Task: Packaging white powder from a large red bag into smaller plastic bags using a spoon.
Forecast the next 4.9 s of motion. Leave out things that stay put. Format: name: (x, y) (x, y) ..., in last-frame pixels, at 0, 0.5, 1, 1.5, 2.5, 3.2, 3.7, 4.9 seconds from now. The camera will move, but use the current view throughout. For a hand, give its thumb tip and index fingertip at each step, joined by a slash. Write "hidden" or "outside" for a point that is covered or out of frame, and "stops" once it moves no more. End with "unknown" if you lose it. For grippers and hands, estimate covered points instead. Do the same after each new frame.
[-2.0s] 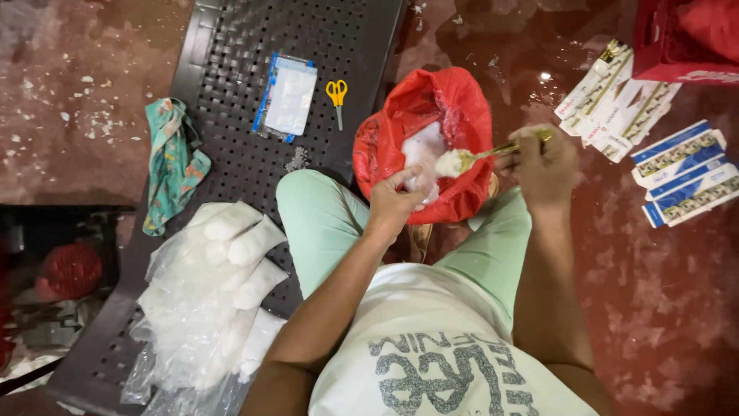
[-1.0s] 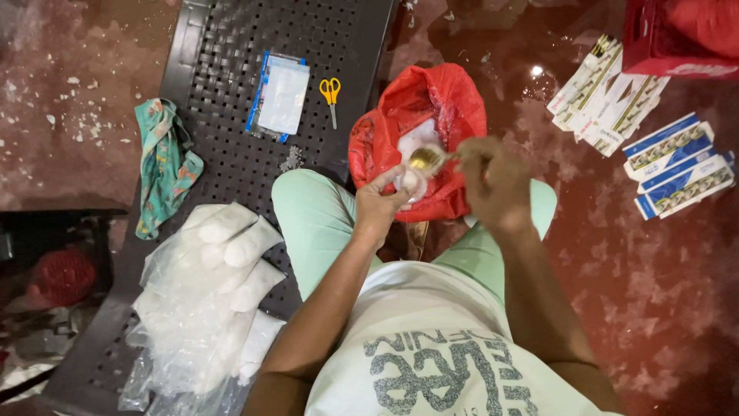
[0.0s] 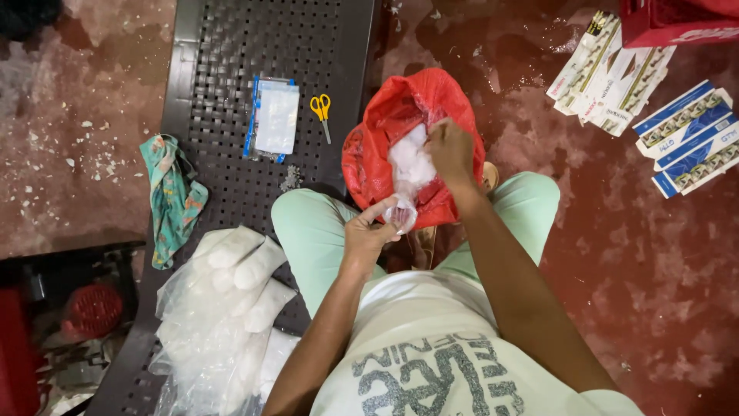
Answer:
gold metal spoon: (425, 146) (417, 158) hidden hidden hidden hidden (440, 149) (461, 148)
small clear plastic bag: (401, 215) (401, 210) (403, 210) (401, 198) (398, 188) (396, 183) (396, 184) (408, 181)
left hand: (399, 225)/(391, 201) (400, 223)/(393, 200) (404, 220)/(396, 196) (404, 202)/(394, 180) (399, 197)/(387, 171) (392, 191)/(385, 165) (389, 196)/(384, 166) (400, 192)/(394, 163)
right hand: (430, 132)/(427, 138) (427, 140)/(422, 144) (422, 135)/(427, 138) (427, 144)/(426, 151) (421, 145)/(425, 148) (435, 141)/(438, 146) (457, 134)/(454, 144) (478, 134)/(471, 140)

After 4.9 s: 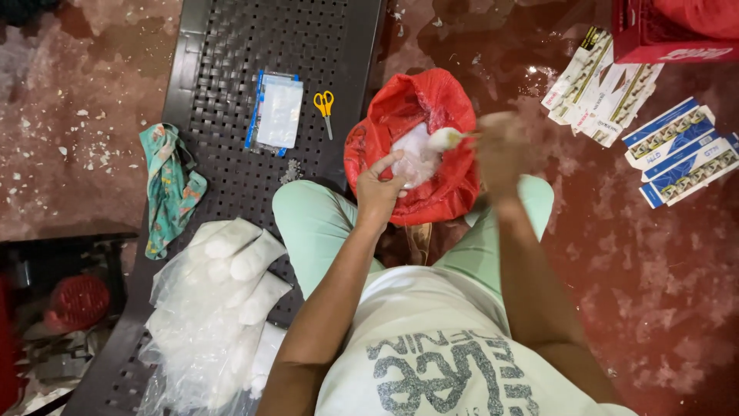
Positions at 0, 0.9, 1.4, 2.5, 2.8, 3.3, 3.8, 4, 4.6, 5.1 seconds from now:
gold metal spoon: (463, 136) (470, 136) (434, 162) (424, 129) (421, 133) (424, 133) (430, 137) stops
small clear plastic bag: (410, 169) (409, 168) (411, 170) (397, 188) (395, 189) (397, 187) (396, 186) (397, 190) (400, 190) (403, 186)
left hand: (402, 179)/(397, 151) (401, 181)/(397, 153) (408, 179)/(402, 150) (391, 200)/(397, 172) (389, 203)/(392, 175) (391, 201)/(397, 172) (389, 198)/(395, 172) (391, 199)/(395, 174) (396, 195)/(397, 174) (395, 192)/(394, 173)
right hand: (480, 123)/(473, 129) (502, 126)/(495, 125) (447, 146)/(445, 147) (433, 124)/(427, 129) (424, 129)/(422, 132) (436, 127)/(433, 132) (435, 147)/(435, 148) (446, 127)/(448, 127) (423, 133)/(427, 141) (431, 135)/(437, 143)

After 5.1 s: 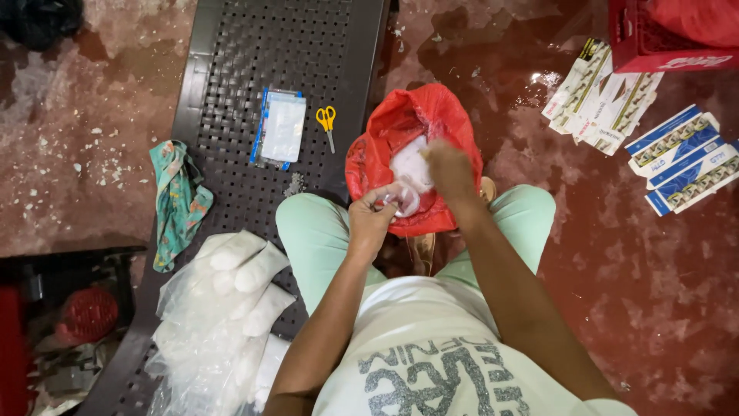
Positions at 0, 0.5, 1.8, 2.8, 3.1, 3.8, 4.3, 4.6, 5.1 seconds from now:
gold metal spoon: (426, 154) (454, 152) (448, 153) (433, 179) (444, 151) (429, 152) (422, 152) (422, 151) (429, 156)
left hand: (394, 204)/(393, 186) (399, 199)/(396, 178) (396, 200)/(398, 178) (403, 200)/(394, 174) (401, 213)/(394, 186) (400, 222)/(396, 197) (403, 219)/(398, 193) stops
right hand: (429, 149)/(434, 157) (475, 143)/(467, 144) (471, 143)/(466, 145) (449, 180)/(441, 177) (454, 142)/(450, 146) (417, 150)/(419, 156) (422, 145)/(419, 154) (425, 148)/(430, 154) (433, 147)/(435, 153)

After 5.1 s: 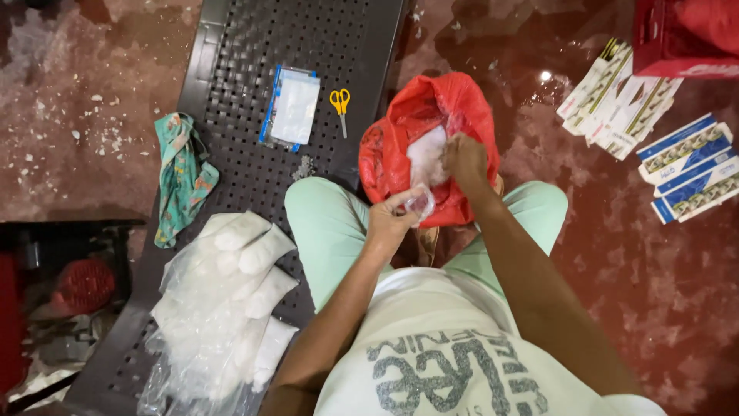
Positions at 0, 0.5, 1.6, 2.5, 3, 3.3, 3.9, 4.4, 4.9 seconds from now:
gold metal spoon: (446, 155) (449, 143) (445, 166) hidden hidden (449, 161) (460, 159) (472, 157) (432, 163)
right hand: (450, 146)/(452, 152) (456, 141)/(461, 142) (453, 149)/(455, 158) (444, 152)/(443, 165) (428, 148)/(433, 153) (455, 136)/(458, 146) (448, 141)/(442, 148) (491, 152)/(479, 153) (445, 156)/(438, 160)

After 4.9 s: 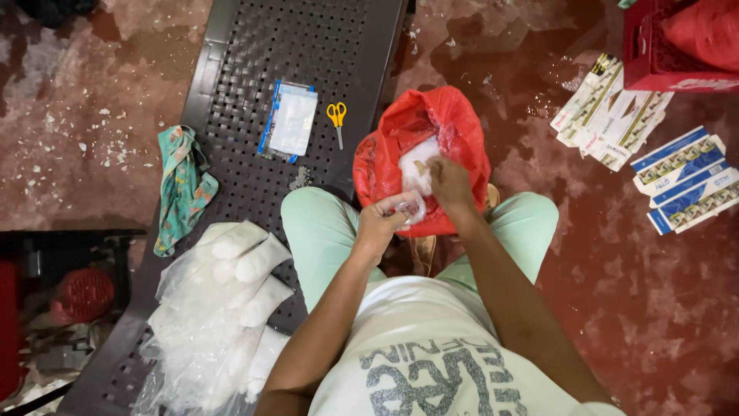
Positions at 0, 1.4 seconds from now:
gold metal spoon: (425, 168) (423, 207)
left hand: (409, 214)/(409, 194) (413, 201)/(405, 176)
right hand: (437, 161)/(431, 164) (427, 222)/(424, 213)

